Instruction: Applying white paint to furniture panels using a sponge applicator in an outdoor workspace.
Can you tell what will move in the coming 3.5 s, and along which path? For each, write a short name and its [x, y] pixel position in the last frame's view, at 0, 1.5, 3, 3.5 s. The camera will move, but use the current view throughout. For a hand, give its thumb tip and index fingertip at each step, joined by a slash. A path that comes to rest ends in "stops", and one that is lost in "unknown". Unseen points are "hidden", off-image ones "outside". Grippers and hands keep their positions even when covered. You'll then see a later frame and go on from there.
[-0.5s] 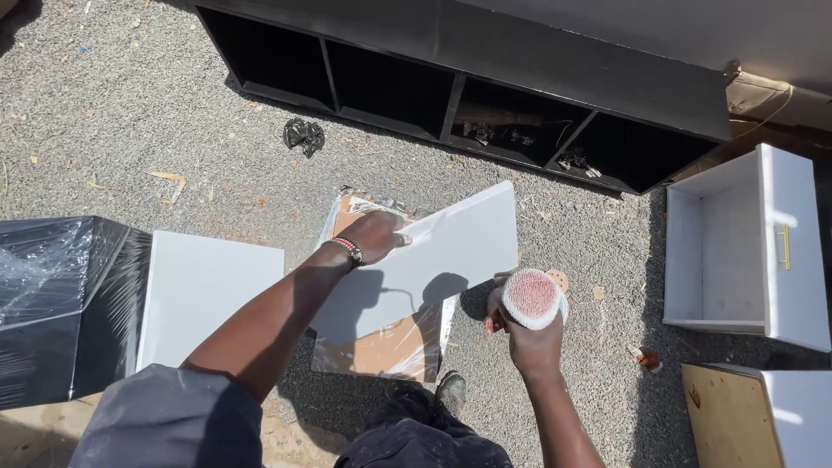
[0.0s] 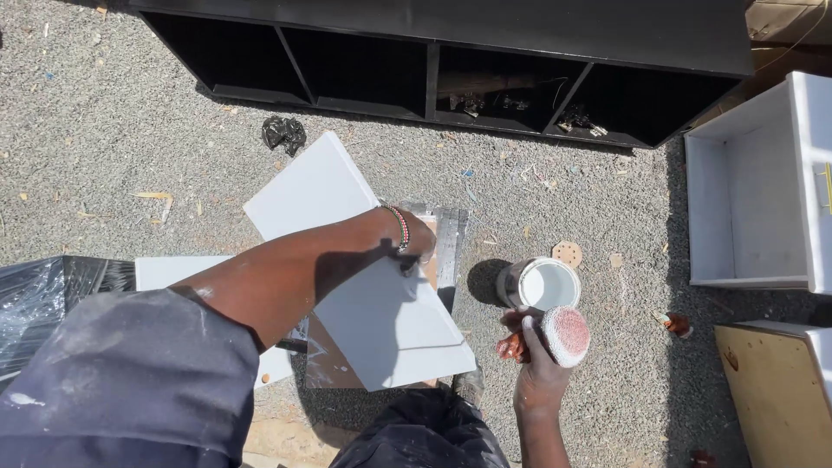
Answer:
white rectangular furniture panel: [358, 269] [393, 291] stops
round red and white sponge applicator: [560, 337] [521, 266] [513, 265] [499, 328]
left hand: [423, 256]/[421, 254] [476, 310]/[469, 313] [507, 292]/[511, 296] [512, 328]/[514, 329]
right hand: [526, 322]/[532, 307] [512, 282]/[500, 272] [517, 273]/[516, 272] [512, 333]/[511, 335]

